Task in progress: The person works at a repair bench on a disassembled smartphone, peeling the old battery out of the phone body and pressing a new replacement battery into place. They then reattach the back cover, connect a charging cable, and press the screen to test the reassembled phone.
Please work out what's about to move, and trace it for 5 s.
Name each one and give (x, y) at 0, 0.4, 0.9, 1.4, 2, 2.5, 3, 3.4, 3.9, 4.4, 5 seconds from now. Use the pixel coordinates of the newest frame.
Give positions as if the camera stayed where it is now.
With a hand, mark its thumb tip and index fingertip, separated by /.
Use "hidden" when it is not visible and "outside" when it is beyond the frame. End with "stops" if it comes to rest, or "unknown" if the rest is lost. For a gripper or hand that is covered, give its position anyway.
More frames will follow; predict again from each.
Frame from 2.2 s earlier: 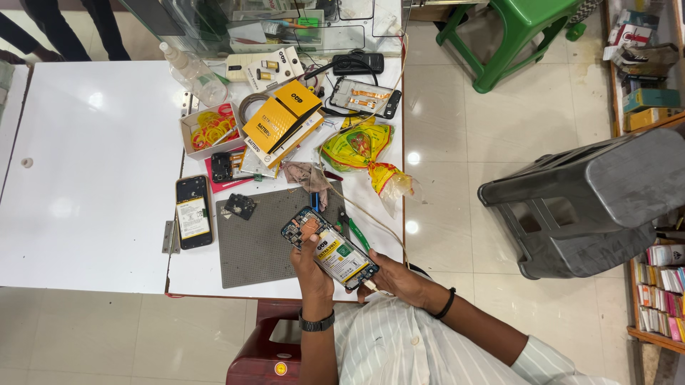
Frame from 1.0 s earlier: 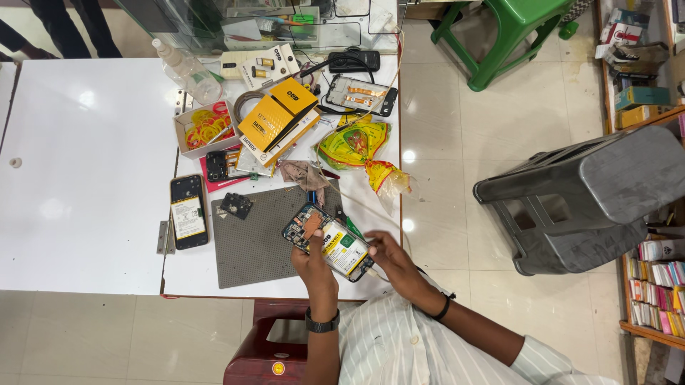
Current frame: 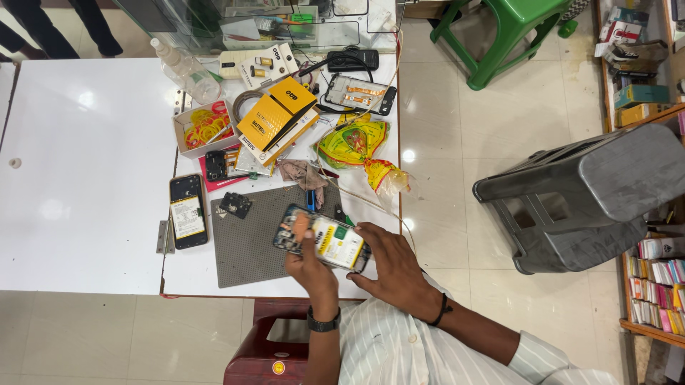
opened smartphone with yellow-labelled battery: (322, 238) (316, 238) (316, 238) (317, 239) (325, 239) (328, 247) (331, 263) (338, 250) (339, 246) (332, 261) (331, 264)
left hand: (307, 234)/(309, 226) (300, 234)/(302, 230) (300, 234)/(304, 229) (301, 235)/(302, 229) (314, 233)/(315, 226) (288, 259)/(302, 226) (293, 274)/(296, 218) (306, 254)/(310, 223) (311, 245)/(316, 224) (305, 267)/(309, 221) (306, 271)/(303, 243)
right hand: (353, 280)/(359, 228) (357, 279)/(360, 230) (357, 278)/(359, 230) (357, 278)/(359, 232) (355, 277)/(362, 230) (358, 289)/(362, 237) (369, 306)/(353, 256) (391, 274)/(354, 255) (391, 270)/(353, 255) (371, 297)/(351, 256) (361, 299)/(348, 259)

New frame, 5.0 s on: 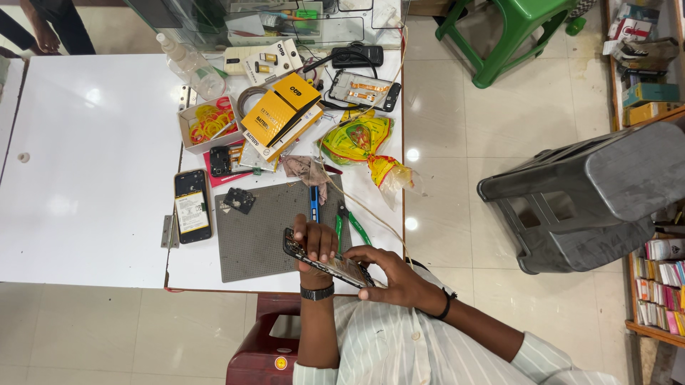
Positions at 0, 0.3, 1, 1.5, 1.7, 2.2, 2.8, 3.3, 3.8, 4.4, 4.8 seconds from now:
opened smartphone with yellow-labelled battery: (329, 261) (333, 256) (334, 248) (340, 247) (340, 248) (342, 253) (374, 245) (358, 240) (353, 238) (339, 236) (340, 233)
left hand: (303, 268)/(301, 239) (308, 261)/(303, 237) (312, 255)/(308, 230) (330, 258)/(323, 231) (328, 259)/(323, 232) (327, 263)/(324, 234) (361, 248)/(355, 221) (357, 247)/(347, 221) (354, 247)/(342, 221) (335, 246)/(329, 221) (336, 242)/(330, 219)
right hand: (358, 296)/(346, 256) (349, 282)/(344, 250) (343, 266)/(347, 249) (356, 257)/(361, 250) (357, 258)/(361, 252) (361, 267)/(363, 257) (391, 248)/(393, 247) (383, 246)/(386, 246) (378, 246)/(383, 246) (366, 246)/(370, 243) (365, 244)/(371, 241)

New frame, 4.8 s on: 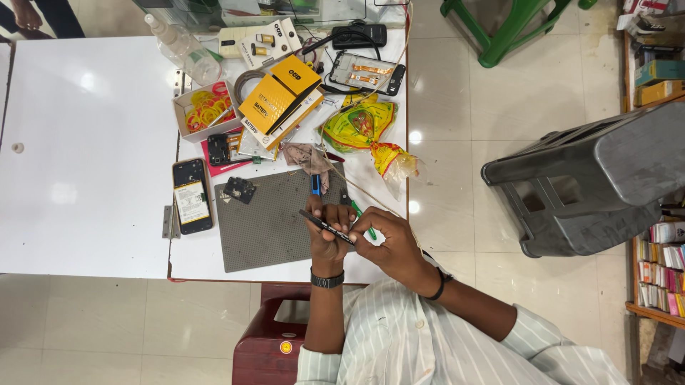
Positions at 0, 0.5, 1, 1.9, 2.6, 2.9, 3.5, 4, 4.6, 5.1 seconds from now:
opened smartphone with yellow-labelled battery: (327, 228) (328, 230) (321, 258) (342, 337) (336, 335) (338, 333) (339, 331) (341, 329) (340, 323) (342, 287)
left hand: (324, 237)/(320, 214) (324, 239)/(320, 217) (313, 257)/(312, 247) (336, 342)/(344, 335) (331, 338)/(343, 330) (339, 334)/(343, 326) (330, 335)/(344, 326) (331, 333)/(346, 322) (326, 326)/(344, 315) (365, 311)/(343, 280)
right hand: (351, 239)/(357, 235) (351, 240)/(357, 234) (346, 271)/(353, 262) (381, 341)/(382, 322) (377, 339)/(378, 322) (378, 337)/(379, 320) (378, 335)/(381, 318) (379, 335)/(383, 318) (379, 329)/(383, 310) (386, 295)/(389, 282)

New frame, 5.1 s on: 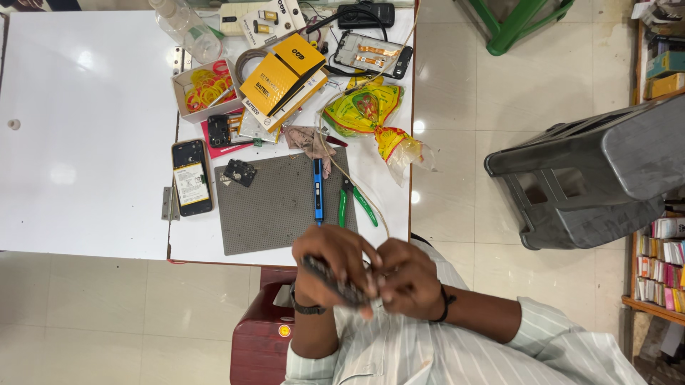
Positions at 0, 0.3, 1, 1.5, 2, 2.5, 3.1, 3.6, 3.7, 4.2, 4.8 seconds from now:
opened smartphone with yellow-labelled battery: (335, 283) (333, 221) (344, 215) (319, 222) (308, 220) (310, 219) (316, 216) stops
white charging cable: (364, 192) (364, 192) (364, 192) (364, 192) (364, 192) (364, 209) (380, 264) (378, 254) stops
left hand: (357, 310)/(337, 278) (323, 206)/(307, 195) (283, 202)/(306, 188) (264, 241)/(305, 176) (255, 226)/(294, 167) (256, 227)/(304, 168) (274, 224)/(317, 171) (269, 219)/(312, 172) (268, 220)/(311, 172) (274, 227)/(320, 175) (280, 227)/(328, 176)
right hand: (380, 293)/(384, 279) (383, 224)/(374, 228) (378, 233)/(380, 223) (366, 250)/(352, 232) (380, 239)/(381, 212) (387, 234)/(374, 231) (378, 236)/(369, 236) (397, 224)/(378, 233) (396, 225)/(375, 231) (387, 235)/(375, 235) (383, 239)/(373, 241)

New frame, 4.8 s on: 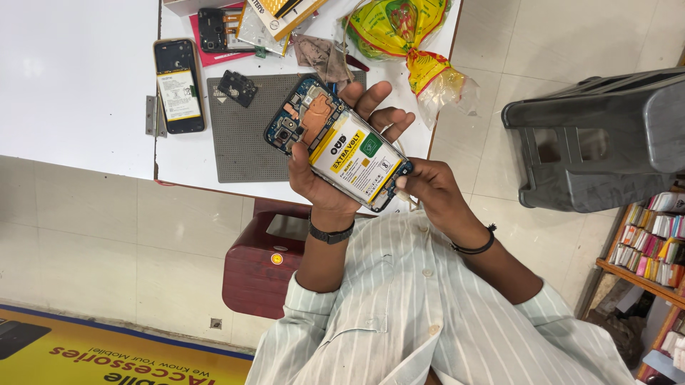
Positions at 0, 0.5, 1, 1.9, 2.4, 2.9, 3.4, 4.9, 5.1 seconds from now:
opened smartphone with yellow-labelled battery: (338, 143) (337, 143) (338, 146) (338, 144) (339, 146) (324, 169) (338, 239) (363, 253) (363, 266)
white charging cable: (408, 199) (404, 199) (404, 199) (406, 198) (399, 142) (395, 117) stops
left hand: (293, 150)/(357, 94) (289, 148)/(349, 96) (298, 155)/(353, 101) (296, 159)/(354, 101) (290, 172)/(343, 104) (251, 214)/(297, 128) (349, 193)/(342, 167) (407, 192)/(397, 175) (404, 203)/(392, 184)
right hand: (401, 180)/(390, 180) (400, 182)/(386, 180) (397, 183)/(385, 180) (399, 182)/(390, 182) (402, 177)/(390, 170) (374, 203)/(382, 190) (400, 194)/(403, 197) (420, 199)/(430, 205) (413, 205)/(427, 211)

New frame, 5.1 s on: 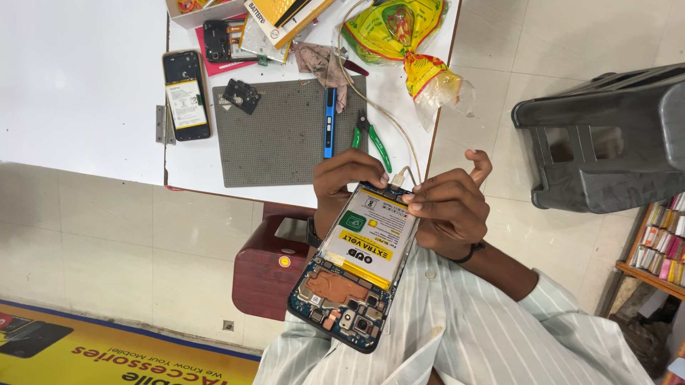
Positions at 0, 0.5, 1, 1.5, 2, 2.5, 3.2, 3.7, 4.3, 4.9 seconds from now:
opened smartphone with yellow-labelled battery: (355, 263) (343, 224) (352, 281) (354, 276) (381, 155) (396, 168) (405, 161) (414, 153) (416, 151) (418, 149)
left hand: (395, 200)/(383, 181) (388, 188)/(381, 176) (391, 202)/(377, 193) (393, 204)/(381, 189) (418, 199)/(416, 195) (424, 213)/(419, 216) (420, 209)/(423, 213) (421, 200)/(435, 200) stops
right hand: (405, 202)/(417, 207) (404, 193)/(409, 199) (401, 225)/(411, 225) (394, 219)/(415, 213) (426, 181)/(409, 166) (402, 196)/(389, 141) (424, 157)/(407, 131) (438, 148)/(422, 123) (445, 145)/(425, 122) (446, 144)/(442, 120)

